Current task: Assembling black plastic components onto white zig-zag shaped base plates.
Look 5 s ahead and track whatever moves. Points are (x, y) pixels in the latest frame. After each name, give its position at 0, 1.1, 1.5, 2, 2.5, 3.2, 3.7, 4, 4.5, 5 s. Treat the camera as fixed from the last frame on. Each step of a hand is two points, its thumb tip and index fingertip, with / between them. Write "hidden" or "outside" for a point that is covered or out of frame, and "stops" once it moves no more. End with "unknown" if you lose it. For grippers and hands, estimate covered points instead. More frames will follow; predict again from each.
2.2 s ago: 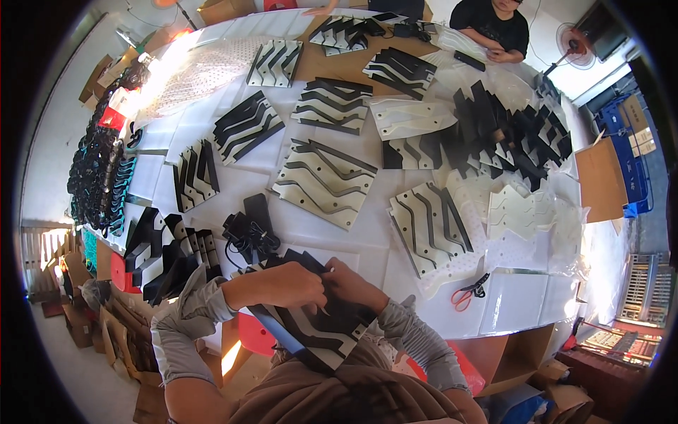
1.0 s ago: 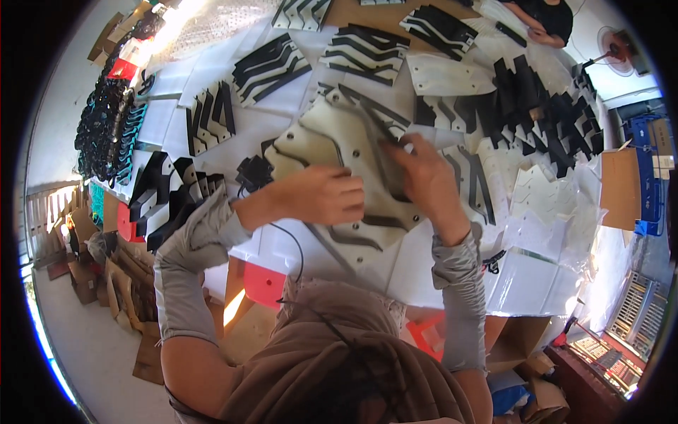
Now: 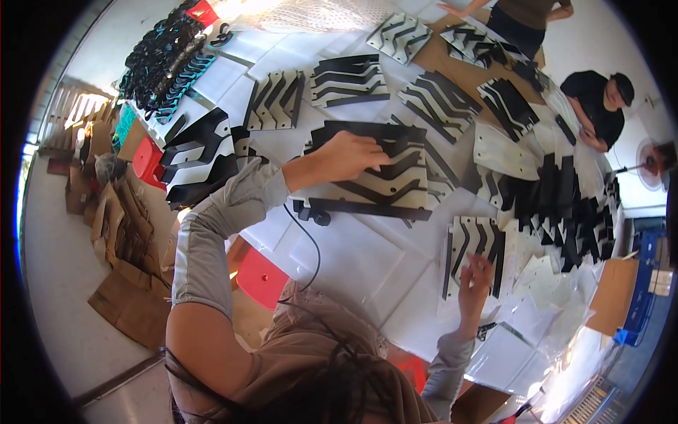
white zig-zag plate with black fins: (369, 170) (290, 41) (298, 49) stops
white zig-zag plate with black fins: (474, 252) (474, 252) (474, 252) (474, 252) (474, 252) (474, 252) (470, 253) (466, 253) (428, 286) (403, 286)
left hand: (365, 167)/(381, 165) (290, 47)/(296, 43) (296, 54)/(303, 51) (297, 65)/(294, 54) (294, 70)/(295, 66) (400, 90)/(407, 83) (448, 254)/(428, 266) (442, 250)/(427, 261) (432, 263)/(430, 261) (412, 252)/(419, 251)
right hand: (466, 267)/(469, 254) (428, 255)/(423, 251) (426, 259)/(424, 252) (416, 258)/(413, 252) (416, 258)/(414, 251) (430, 310)/(436, 305) (483, 272)/(488, 270) (479, 269)/(478, 271) (446, 296)/(445, 298) (417, 292)/(419, 287)

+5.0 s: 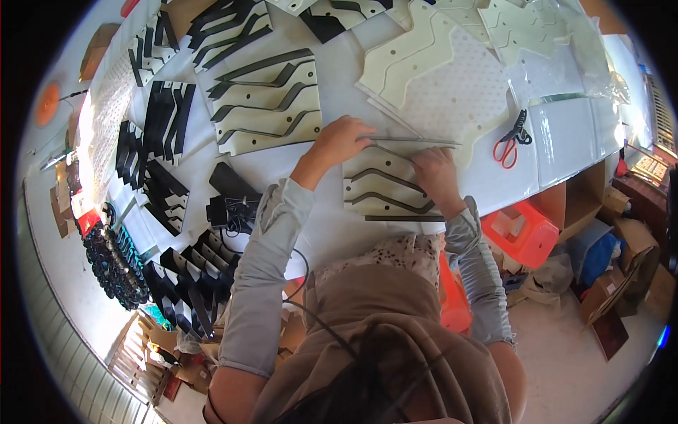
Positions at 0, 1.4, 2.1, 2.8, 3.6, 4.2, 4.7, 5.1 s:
white zig-zag plate with black fins: (397, 178) (398, 179) (398, 178) (401, 178) (400, 180) (402, 188) (263, 38) (226, 25)
left hand: (366, 142)/(372, 132) (374, 137)/(371, 132) (362, 136)/(366, 134) (370, 162)/(365, 143) (375, 157)/(371, 141) (377, 155)/(381, 145) (214, 51)/(206, 36) (200, 47)/(180, 41)
right hand: (417, 166)/(413, 161) (398, 159)/(389, 144) (399, 157)/(392, 142) (397, 158)/(391, 143) (407, 157)/(391, 141) (421, 161)/(408, 150) outside (230, 10)/(230, 9)

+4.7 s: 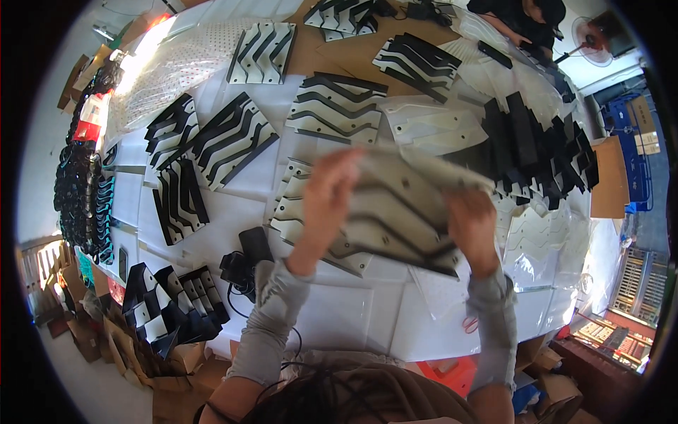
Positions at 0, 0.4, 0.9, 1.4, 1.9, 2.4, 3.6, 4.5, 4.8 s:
white zig-zag plate with black fins: (400, 210) (343, 111) stops
white zig-zag plate with black fins: (416, 66) (416, 66) (420, 63) (427, 58) (428, 65) (429, 48) (411, 66) stops
white zig-zag plate with black fins: (341, 14) (341, 14) (341, 14) (341, 14) (341, 14) (341, 14) (339, 0) (432, 31) (444, 60)
left hand: (353, 174)/(357, 155) (318, 122)/(305, 95) (330, 125)/(321, 98) (328, 60)/(319, 41) (357, 15)/(359, 3) (337, 24)/(325, 12) (324, 64)/(319, 65) (376, 61)/(374, 50) (342, 48)/(331, 47)
right hand: (454, 208)/(445, 192) (353, 99)/(354, 98) (426, 93)/(431, 83) (443, 105)/(445, 94) (450, 120)/(448, 105) (445, 95)/(447, 86) (404, 60)/(398, 36) (435, 60)/(441, 60) (444, 80)/(449, 80)

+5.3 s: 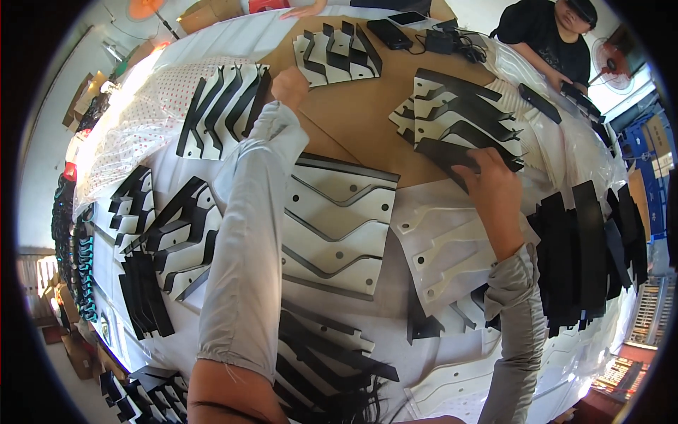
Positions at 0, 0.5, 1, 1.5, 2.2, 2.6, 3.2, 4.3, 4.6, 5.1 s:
white zig-zag plate with black fins: (337, 55) (306, 37) outside (283, 124) (478, 113) (487, 108) stops
left hand: (300, 76)/(295, 80) (205, 116)/(202, 124) (169, 202)/(169, 207) unknown
right hand: (460, 165)/(473, 157) (415, 107)/(430, 112) (424, 239)/(480, 152) (452, 249)/(480, 193) (511, 130)/(511, 148) (528, 127)/(532, 143) (561, 92)/(576, 62) (541, 394)/(552, 407) (534, 414)/outside (537, 392)/(546, 413)

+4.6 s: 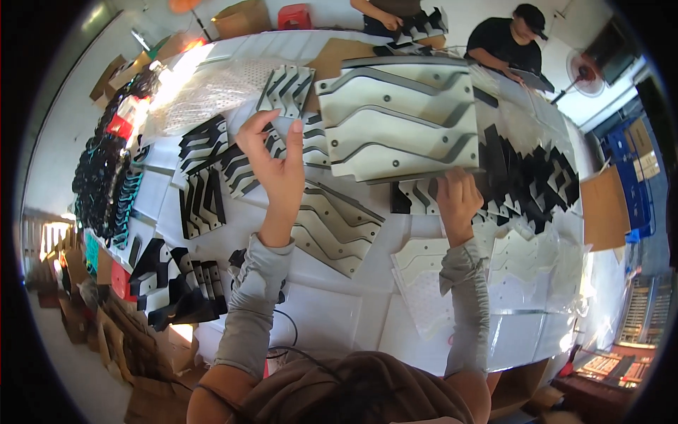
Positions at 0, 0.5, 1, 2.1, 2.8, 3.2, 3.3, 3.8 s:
white zig-zag plate with black fins: (400, 120) (394, 124) (390, 146) (415, 100) hidden hidden hidden hidden
left hand: (299, 124)/(276, 115) (314, 102)/(310, 89) (348, 115)/(343, 107) (263, 195)/(258, 179) (284, 196)/(285, 181) (281, 202)/(284, 193) stops
right hand: (441, 175)/(445, 172) (447, 180)/(449, 175) (433, 196)/(436, 191) (429, 117)/(434, 112) (454, 110)/(462, 117) (469, 126)/(470, 129) (474, 126)/(474, 129) (506, 127)/(504, 128)

